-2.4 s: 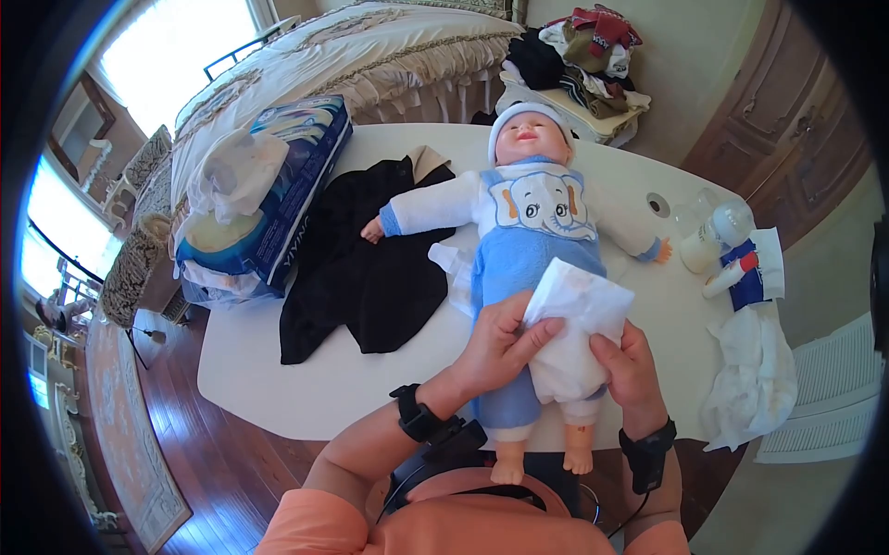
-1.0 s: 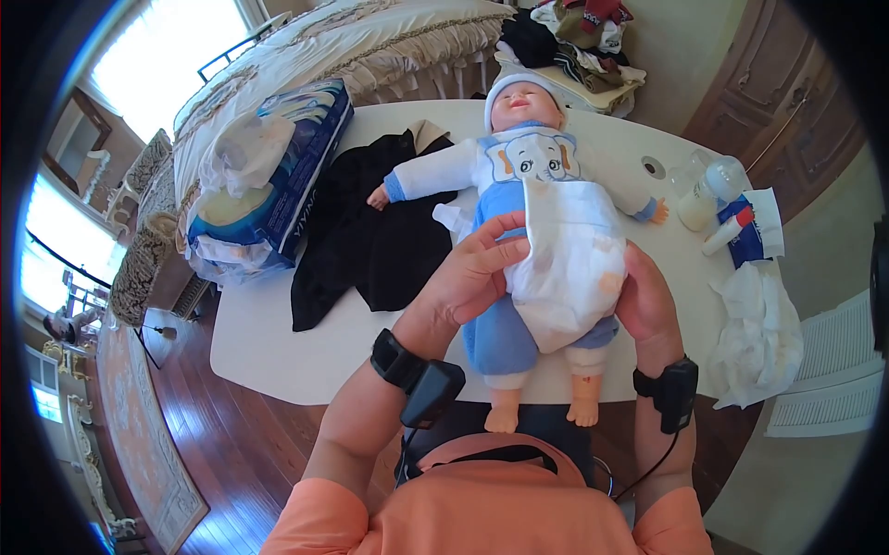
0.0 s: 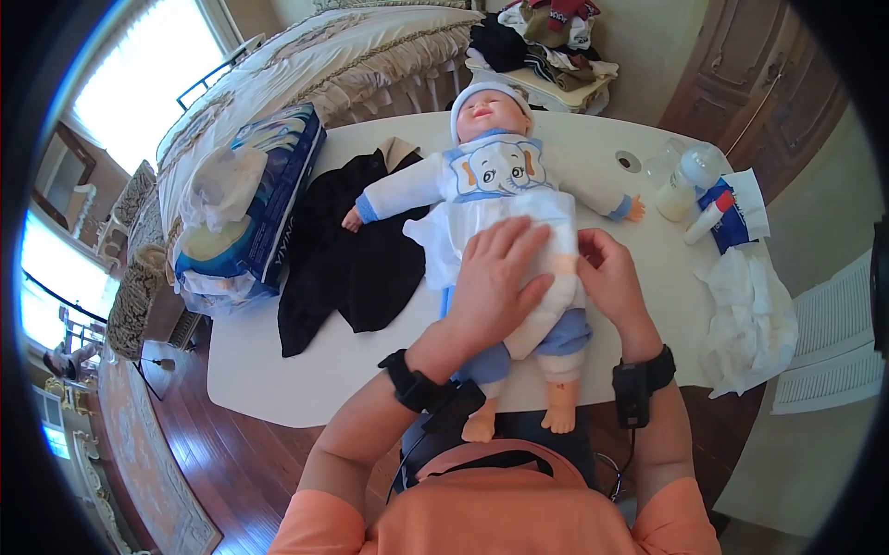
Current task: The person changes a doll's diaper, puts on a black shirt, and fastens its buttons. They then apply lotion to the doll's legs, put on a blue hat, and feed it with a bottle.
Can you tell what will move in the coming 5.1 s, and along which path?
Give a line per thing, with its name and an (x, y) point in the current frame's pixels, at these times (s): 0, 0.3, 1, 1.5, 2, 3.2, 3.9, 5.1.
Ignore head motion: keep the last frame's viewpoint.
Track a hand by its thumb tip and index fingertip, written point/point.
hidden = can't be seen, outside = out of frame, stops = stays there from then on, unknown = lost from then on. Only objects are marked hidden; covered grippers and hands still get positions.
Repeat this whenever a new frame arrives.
white diaper: (535, 264) (537, 258) (536, 270) (527, 271) (519, 272) (482, 265) (488, 243) (474, 266)
left hand: (538, 276)/(538, 225) (534, 280)/(535, 228) (519, 271)/(519, 228) (430, 278)/(422, 257) (445, 273)/(444, 258) (546, 293)/(544, 283) (547, 266)/(536, 264) (449, 244)/(438, 216)
right hand: (567, 255)/(569, 243) (568, 244)/(573, 236) (570, 281)/(589, 249) (609, 265)/(617, 247) (580, 260)/(577, 245) (575, 257)/(582, 255) (596, 252)/(597, 250) (488, 220)/(494, 213)

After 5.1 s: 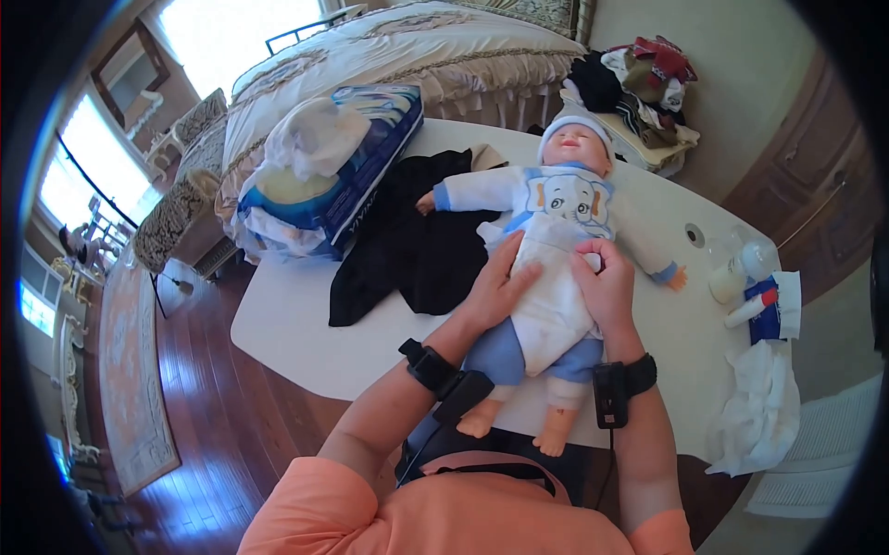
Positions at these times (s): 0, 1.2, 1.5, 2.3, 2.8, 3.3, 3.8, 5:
baby doll in blue and white outfit: (561, 226) (561, 226) (561, 226) (561, 226) (561, 226) (561, 226) (561, 226) (582, 259)
white diaper: (551, 294) (531, 306) (521, 313) (538, 311) (524, 316) (543, 315) (550, 309) (576, 330)
left hand: (533, 267)/(527, 237) (437, 241)/(433, 245) (469, 242)/(459, 246) (532, 275)/(526, 272) (519, 314)/(518, 281) (521, 320)/(525, 276) (541, 339)/(544, 292) (552, 350)/(547, 298)
right hand: (575, 256)/(581, 251) (534, 280)/(506, 270) (522, 288)/(502, 281) (557, 268)/(564, 247) (532, 287)/(536, 282) (589, 304)/(582, 301) (592, 303)/(589, 295) (614, 340)/(620, 320)

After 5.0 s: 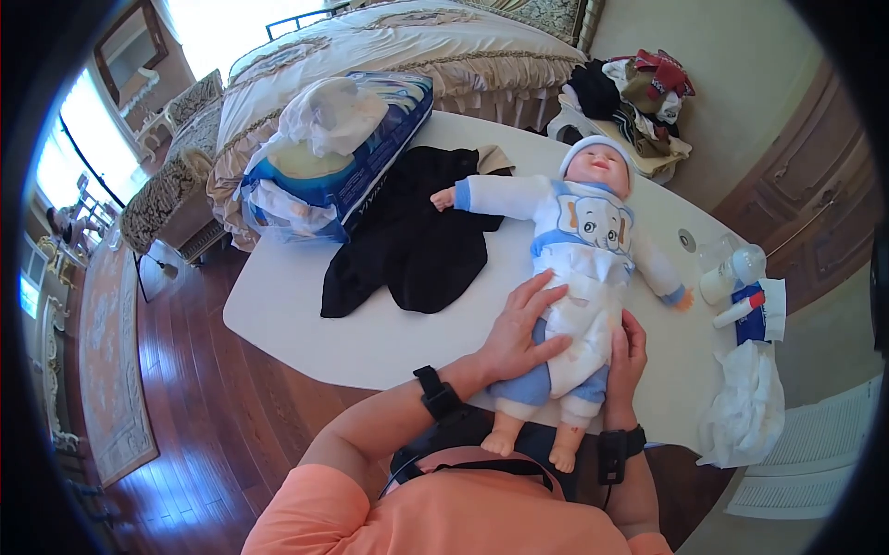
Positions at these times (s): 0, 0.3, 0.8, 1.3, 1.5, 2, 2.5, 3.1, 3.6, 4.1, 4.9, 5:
baby doll in blue and white outfit: (586, 254) (586, 250) (586, 248) (596, 242) (602, 237) (618, 244) (630, 250) (633, 254) (643, 254) (649, 259) (592, 255) (586, 254)
white diaper: (583, 319) (579, 312) (579, 312) (592, 292) (600, 285) (595, 303) (603, 308) (608, 315) (613, 314) (619, 319) (593, 295) (587, 299)
black shirt with cream collar: (410, 239) (410, 239) (410, 239) (410, 239) (410, 239) (412, 223) (417, 222) (440, 238) (453, 244) (456, 249) (480, 274) (485, 282)
left hand: (563, 337)/(559, 287) (541, 251)/(535, 246) (547, 204)/(559, 207) (551, 196)/(558, 192) (559, 200)/(564, 189) (477, 228)/(473, 199) (487, 227)/(486, 219) (536, 297)/(541, 291) (575, 312)/(584, 288) (576, 291)/(582, 246) (518, 261)/(527, 226) (518, 261)/(527, 225)
right hand: (617, 330)/(622, 313) (632, 321)/(630, 310) (626, 309)/(624, 307) (646, 247)/(626, 242) (642, 229)/(616, 225) (634, 234)/(613, 229) (640, 239)/(620, 233) (651, 251)/(632, 245) (666, 268)/(648, 261) (676, 276)/(659, 268) (637, 237)/(618, 234) (626, 238)/(607, 235)

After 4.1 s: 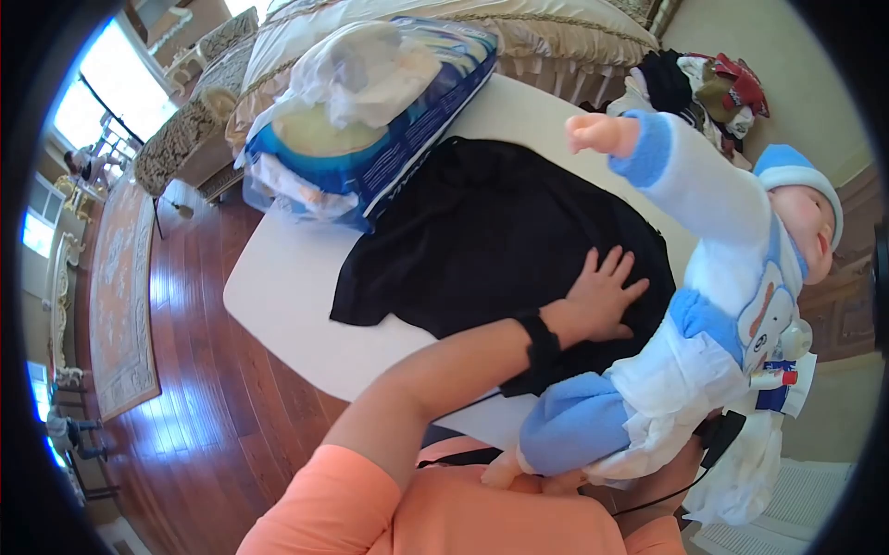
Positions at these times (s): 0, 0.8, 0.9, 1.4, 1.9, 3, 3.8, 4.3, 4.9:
baby doll in blue and white outfit: (711, 322) (651, 305) (644, 298) (638, 293) (639, 292) (639, 296) (655, 282) (656, 282) (665, 279)
white diaper: (667, 395) (669, 380) (657, 376) (647, 369) (636, 367) (625, 391) stops
black shirt with cream collar: (500, 250) (522, 286) (526, 296) (526, 290) (526, 290) (510, 286) (511, 285) (528, 256) (606, 260)
left hand: (625, 332)/(644, 281) (570, 283)/(589, 244) (570, 284)/(590, 244) (569, 285)/(585, 246) (526, 215)/(529, 209) (481, 199)/(468, 182) (478, 182)/(472, 178) (471, 152)/(472, 145) (679, 337)/(690, 323)
right hand: (730, 345)/(715, 329) (707, 296)/(687, 283) (695, 291)/(674, 278) (683, 286)/(663, 275) (687, 284)/(666, 282) (674, 424)/(677, 417) (552, 209)/(549, 170) (583, 225)/(580, 186) (576, 236)/(578, 218)

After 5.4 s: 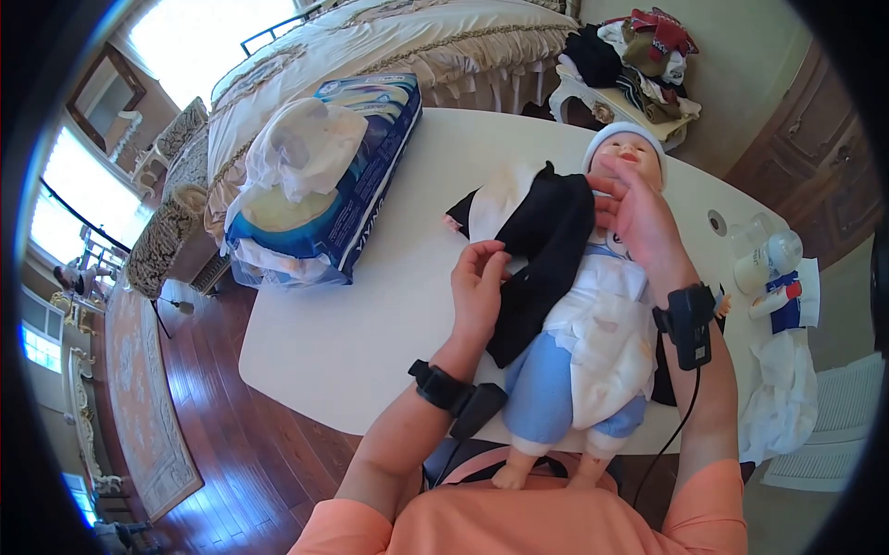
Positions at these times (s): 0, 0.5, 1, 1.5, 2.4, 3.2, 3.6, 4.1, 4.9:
baby doll in blue and white outfit: (608, 264) (608, 264) (620, 259) (610, 262) (592, 261) (577, 257) (577, 254) (602, 269) (604, 281)
black shirt with cream collar: (542, 257) (557, 265) (585, 254) (583, 275) (579, 260) (561, 293) (564, 294) (582, 300) (654, 370)
left hand: (510, 252)/(511, 246) (511, 260)/(517, 262) (499, 208)/(486, 198) (503, 227)/(486, 205) (425, 202)/(427, 197) (402, 203)/(406, 199) (417, 207)/(394, 202) (519, 373)/(516, 352) (693, 267)/(704, 238)
right hand: (614, 160)/(590, 162) (596, 197)/(574, 185) (605, 187)/(608, 160) (572, 165)/(584, 163) (602, 310)/(602, 293) (589, 307)/(576, 262) (586, 405)/(566, 357) (597, 358)/(603, 355) (686, 329)/(691, 317)

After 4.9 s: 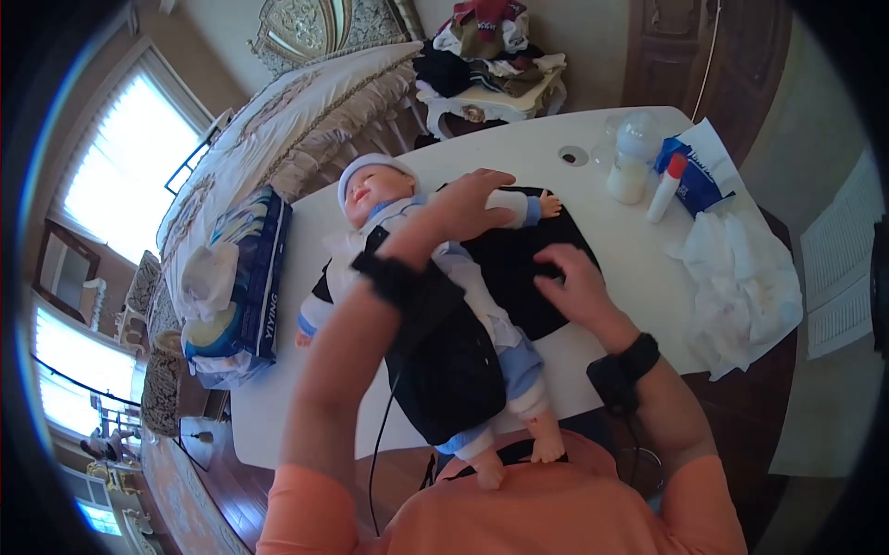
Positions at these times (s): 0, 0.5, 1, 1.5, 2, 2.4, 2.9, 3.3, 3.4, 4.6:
baby doll in blue and white outfit: (438, 277) (430, 293) (432, 316) (425, 304) (417, 291) (414, 294) (410, 294) (414, 293) (414, 292) (404, 331)
black shirt with cream collar: (451, 326) (451, 326) (451, 326) (511, 321) (513, 301) (501, 301) (502, 293) (453, 317) (446, 314) (407, 366)
left hand: (502, 221)/(507, 187) (506, 239)/(514, 207) (470, 227)/(458, 185) (468, 235)/(454, 189) (474, 266)/(486, 245) (493, 260)/(478, 231) (485, 242)/(469, 227) (512, 227)/(501, 212) (510, 238)/(500, 222) (368, 284)/(361, 255)
right hand: (541, 279)/(542, 264) (541, 313)/(541, 298) (544, 315)/(550, 304) (509, 246)/(523, 229) (544, 201)/(554, 201) (540, 213)/(546, 198) (551, 217)/(553, 206) (479, 301)/(491, 291) (472, 305)/(484, 293) (400, 427)/(369, 398)

